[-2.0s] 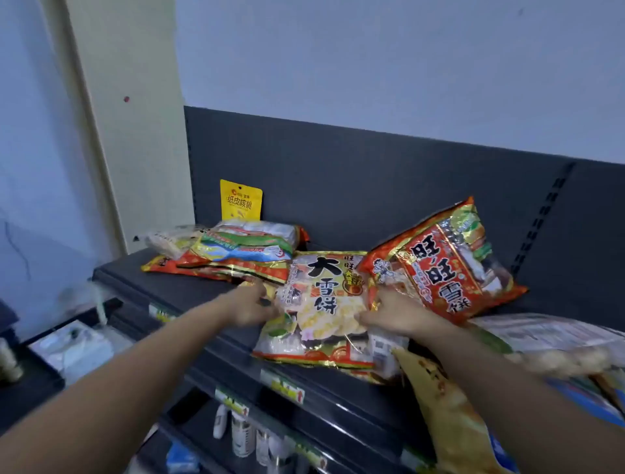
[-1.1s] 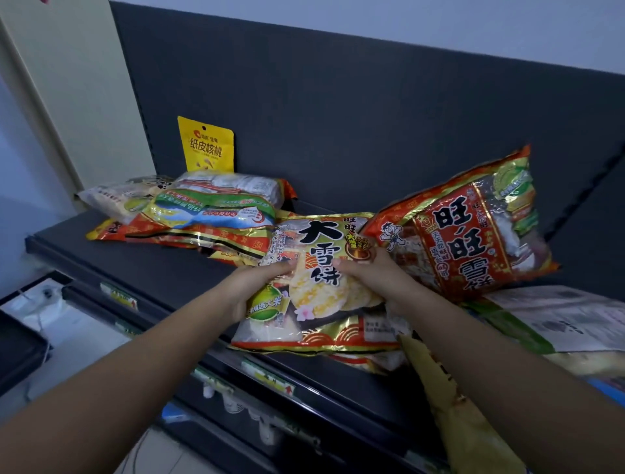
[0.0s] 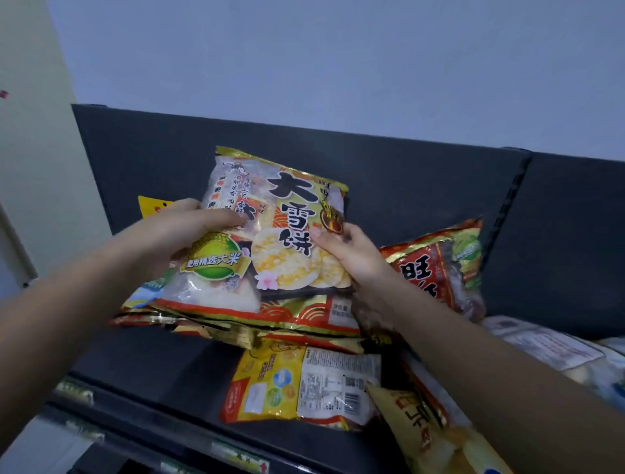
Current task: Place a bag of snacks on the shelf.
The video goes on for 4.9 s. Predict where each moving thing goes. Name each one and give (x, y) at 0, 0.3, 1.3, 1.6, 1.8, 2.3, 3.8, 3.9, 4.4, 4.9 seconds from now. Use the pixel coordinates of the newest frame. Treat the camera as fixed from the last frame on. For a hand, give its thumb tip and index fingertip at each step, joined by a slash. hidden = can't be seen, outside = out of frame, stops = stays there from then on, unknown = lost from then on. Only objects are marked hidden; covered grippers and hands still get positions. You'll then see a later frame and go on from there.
white rice cracker bag: (270, 244) (293, 213) outside hidden hidden hidden outside outside outside outside
left hand: (257, 224)/(234, 219) (263, 193)/(251, 194) outside unknown
right hand: (305, 230)/(323, 229) (322, 199)/(348, 179) unknown

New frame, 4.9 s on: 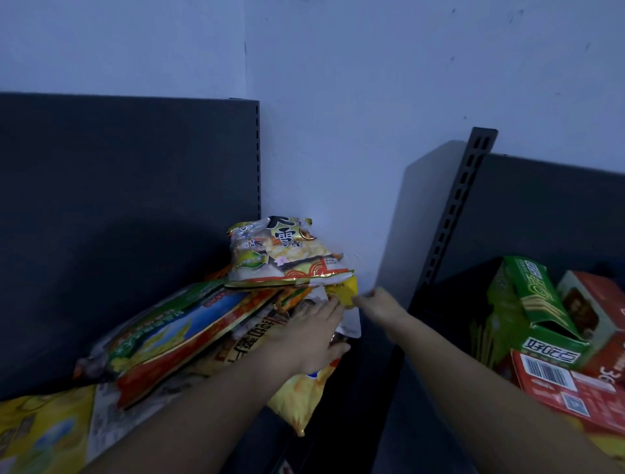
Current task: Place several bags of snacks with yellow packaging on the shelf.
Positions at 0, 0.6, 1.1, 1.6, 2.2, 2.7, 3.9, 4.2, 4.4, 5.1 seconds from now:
yellow walnut pouch: (343, 301) (338, 302) (363, 278) (401, 274) (241, 276) (163, 316) (166, 323) stops
yellow walnut pouch: (312, 296) (312, 296) (312, 296) (312, 296) (312, 296) (312, 296) (325, 296) (330, 303) (344, 303) (393, 277)
left hand: (349, 339)/(344, 299) (345, 335)/(336, 294) (379, 327)/(366, 275) (387, 291)/(385, 298) (225, 284)/(186, 247) (160, 311)/(148, 295) (339, 329)/(325, 294) (337, 326)/(325, 288) (338, 326)/(331, 288) (383, 317)/(377, 274)
right hand: (350, 298)/(356, 303) (337, 303)/(346, 312) (377, 283)/(377, 291) (437, 268)/(434, 278) (254, 272)/(268, 258) (172, 308)/(184, 300) (324, 302)/(318, 303) (335, 307)/(325, 297) (358, 305)/(352, 301) (409, 266)/(407, 260)

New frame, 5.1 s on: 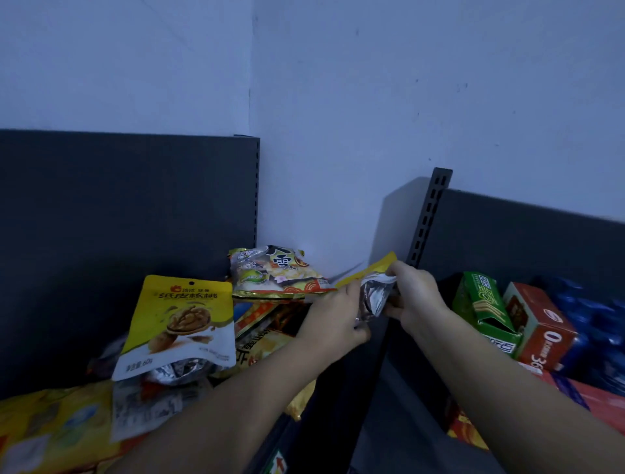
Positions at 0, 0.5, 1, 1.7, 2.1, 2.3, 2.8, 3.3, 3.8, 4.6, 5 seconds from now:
yellow walnut pouch: (183, 325) (183, 325) (183, 325) (183, 325) (178, 357) (179, 360) outside hidden hidden hidden hidden
yellow walnut pouch: (371, 284) (301, 254) (195, 301) (191, 306) (186, 309) (188, 290) (30, 314) hidden hidden hidden hidden
left hand: (364, 318)/(359, 283) (305, 276)/(296, 239) (163, 356)/(192, 300) (152, 296)/(146, 330) (161, 299)/(157, 324) (160, 292)/(155, 316) outside unknown
right hand: (385, 276)/(383, 271) (317, 226)/(319, 219) (209, 292)/(223, 285) (218, 300)/(218, 317) (205, 299)/(203, 312) (208, 302)/(206, 302) (58, 315)/(72, 281) unknown

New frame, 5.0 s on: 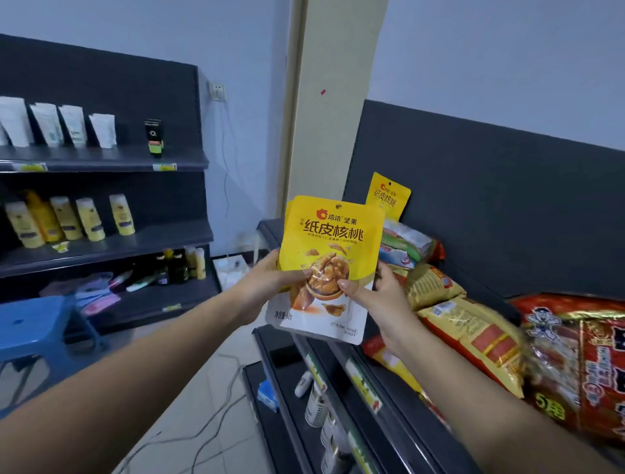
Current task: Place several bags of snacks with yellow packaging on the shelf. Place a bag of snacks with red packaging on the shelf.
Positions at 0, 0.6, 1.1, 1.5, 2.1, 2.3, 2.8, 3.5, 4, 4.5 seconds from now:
yellow walnut pouch: (289, 230) (386, 272) (453, 302) (472, 275) stops
yellow walnut pouch: (327, 271) (463, 307) (444, 312) (436, 305) (414, 289) stops
red rice cracker bag: (405, 244) (405, 244) (405, 244) (405, 244) (405, 244) (376, 241) (380, 245) (402, 202) (400, 194) (425, 162)
left hand: (311, 274)/(304, 256) (459, 300)/(445, 280) (446, 296)/(432, 272) (463, 286)/(453, 258) (321, 246)/(323, 207) (330, 253)/(338, 212) (339, 242)/(356, 214) (364, 192)/(371, 177) (371, 159)/(371, 155) (387, 119)/(384, 123)
right hand: (337, 280)/(352, 257) (475, 297)/(493, 285) (461, 310)/(496, 300) (458, 292)/(479, 290) (359, 255)/(378, 238) (362, 293)/(387, 263) (385, 284)/(397, 251) (441, 160)/(453, 148) (387, 200)/(415, 202) (411, 178)/(430, 181)

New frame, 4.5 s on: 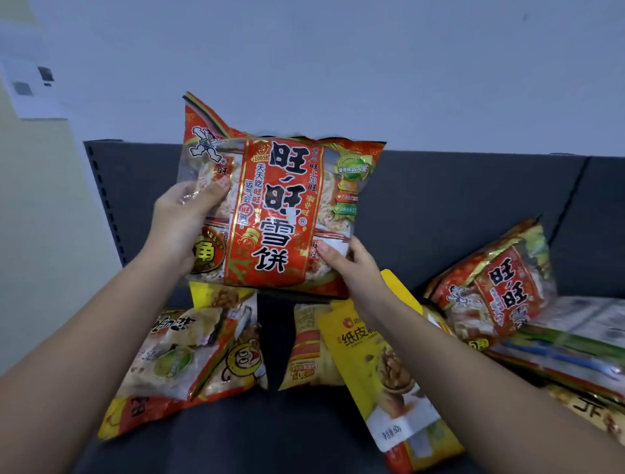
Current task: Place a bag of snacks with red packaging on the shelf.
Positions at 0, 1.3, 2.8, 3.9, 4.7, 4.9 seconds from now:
red rice cracker bag: (276, 210) outside outside outside outside outside
left hand: (227, 178)/(220, 185) outside outside outside outside outside
right hand: (315, 245)/(320, 235) outside outside outside outside outside

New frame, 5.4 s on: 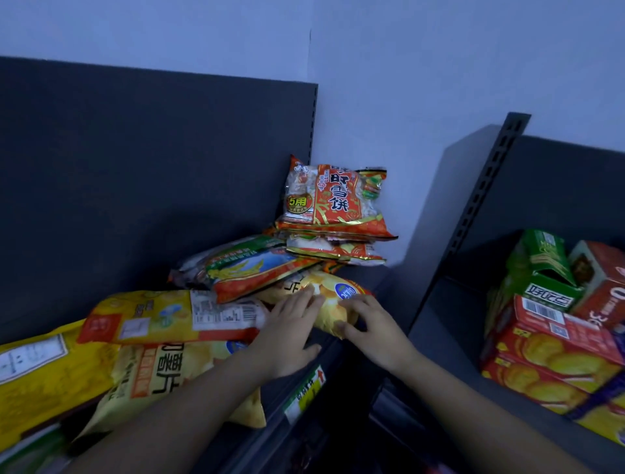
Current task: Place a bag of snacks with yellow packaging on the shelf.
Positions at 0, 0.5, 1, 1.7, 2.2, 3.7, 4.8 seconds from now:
yellow potato chip bag: (322, 298) (325, 303) (327, 297) (295, 239) (120, 269) hidden hidden
left hand: (324, 340)/(326, 286) (328, 332)/(331, 278) (328, 317)/(334, 275) (267, 192)/(271, 195) (7, 256)/outside unknown
right hand: (336, 324)/(337, 302) (341, 291)/(349, 280) (351, 268)/(351, 277) (348, 190)/(370, 174) (104, 307)/(127, 257) unknown

